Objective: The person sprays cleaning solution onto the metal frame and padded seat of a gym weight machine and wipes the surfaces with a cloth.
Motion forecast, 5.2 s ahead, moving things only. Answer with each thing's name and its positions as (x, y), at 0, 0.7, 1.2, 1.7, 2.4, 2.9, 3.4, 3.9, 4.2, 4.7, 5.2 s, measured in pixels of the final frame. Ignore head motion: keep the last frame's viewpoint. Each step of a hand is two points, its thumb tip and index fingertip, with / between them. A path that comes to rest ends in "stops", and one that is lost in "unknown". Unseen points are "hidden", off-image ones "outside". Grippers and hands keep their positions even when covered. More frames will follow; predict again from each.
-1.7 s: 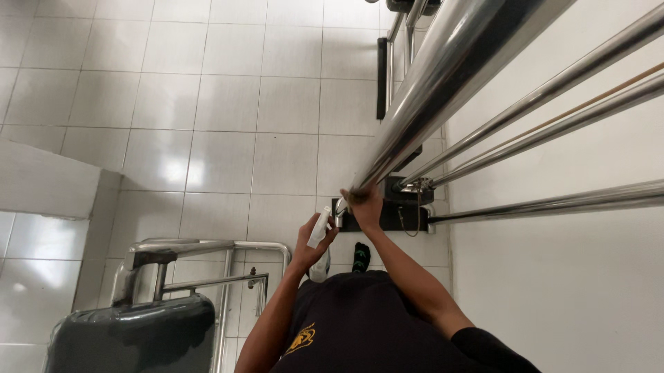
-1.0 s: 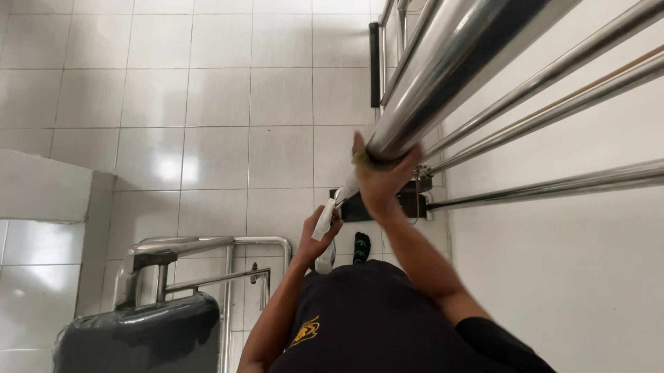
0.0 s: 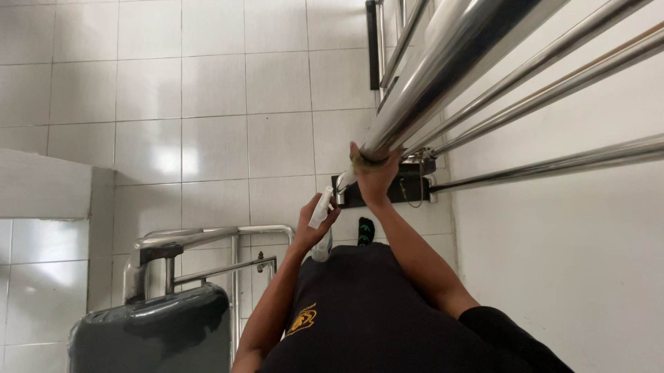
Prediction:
white translucent spray bottle: (322, 224) (305, 225) (311, 201) (322, 181) (285, 120) (296, 125) (326, 130) (337, 119) (328, 83) (316, 80) (338, 127)
olive green cleaning cloth: (367, 164) (379, 139) (364, 171) (395, 151) (359, 172) (370, 167) (356, 163) (371, 149) (358, 163) (361, 156) (357, 162)
left hand: (338, 210)/(334, 204) (324, 217)/(321, 212) (330, 192)/(327, 185) (342, 171)/(339, 165) (304, 129)/(305, 124) (310, 137)/(312, 133) (340, 145)/(344, 140) (345, 136)/(350, 133) (334, 101)/(338, 98) (319, 102)/(324, 101) (337, 140)/(342, 141)
right hand: (352, 145)/(392, 130) (364, 113)/(428, 116) (349, 173)/(370, 142) (376, 131)/(433, 130) (360, 156)/(372, 171) (361, 144)/(399, 164) (352, 149)/(376, 161) (394, 134)/(395, 176) (374, 155)/(367, 193) (383, 136)/(381, 177) (377, 163)/(362, 187)

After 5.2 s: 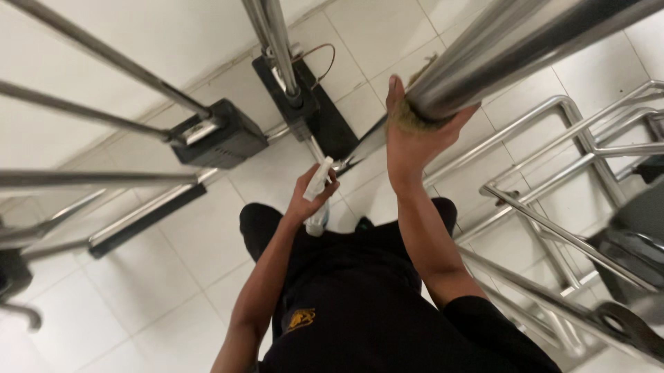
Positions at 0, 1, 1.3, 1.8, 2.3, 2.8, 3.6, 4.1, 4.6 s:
white translucent spray bottle: (317, 195) (336, 194) (344, 186) (351, 180) (319, 194) (327, 189) (326, 196) (323, 199) (324, 205)
olive green cleaning cloth: (415, 116) (354, 161) (355, 160) (357, 157) (360, 154) (396, 131) (365, 153) (356, 159) (381, 138)
left hand: (337, 185)/(333, 179) (351, 189)/(348, 185) (362, 180)/(357, 179) (368, 178)/(363, 173) (331, 184)/(328, 182) (342, 184)/(339, 181) (341, 189)/(337, 186) (337, 192)/(334, 188) (343, 192)/(338, 188)
right hand: (396, 79)/(477, 72) (344, 156)/(353, 147) (357, 162)/(356, 145) (373, 151)/(359, 141) (347, 144)/(364, 136) (378, 120)/(413, 102) (352, 136)/(379, 131) (342, 154)/(356, 143) (363, 121)/(403, 106)

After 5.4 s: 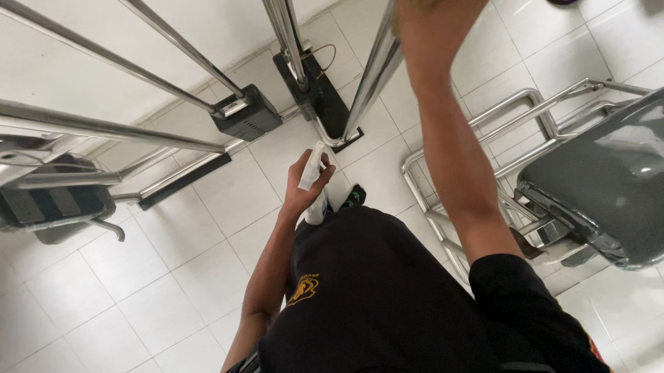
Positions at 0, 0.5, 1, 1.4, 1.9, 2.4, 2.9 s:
white translucent spray bottle: (313, 182) (323, 181) (321, 173) (330, 163) (306, 134) (323, 131) (304, 81)
olive green cleaning cloth: (365, 98) (367, 89) (420, 9) (389, 48) (396, 43) outside outside
left hand: (334, 168)/(327, 164) (341, 166)/(334, 163) (340, 159)/(334, 156) (349, 150)/(344, 146) (327, 123)/(324, 116) (344, 124)/(344, 117) (332, 60)/(330, 53)

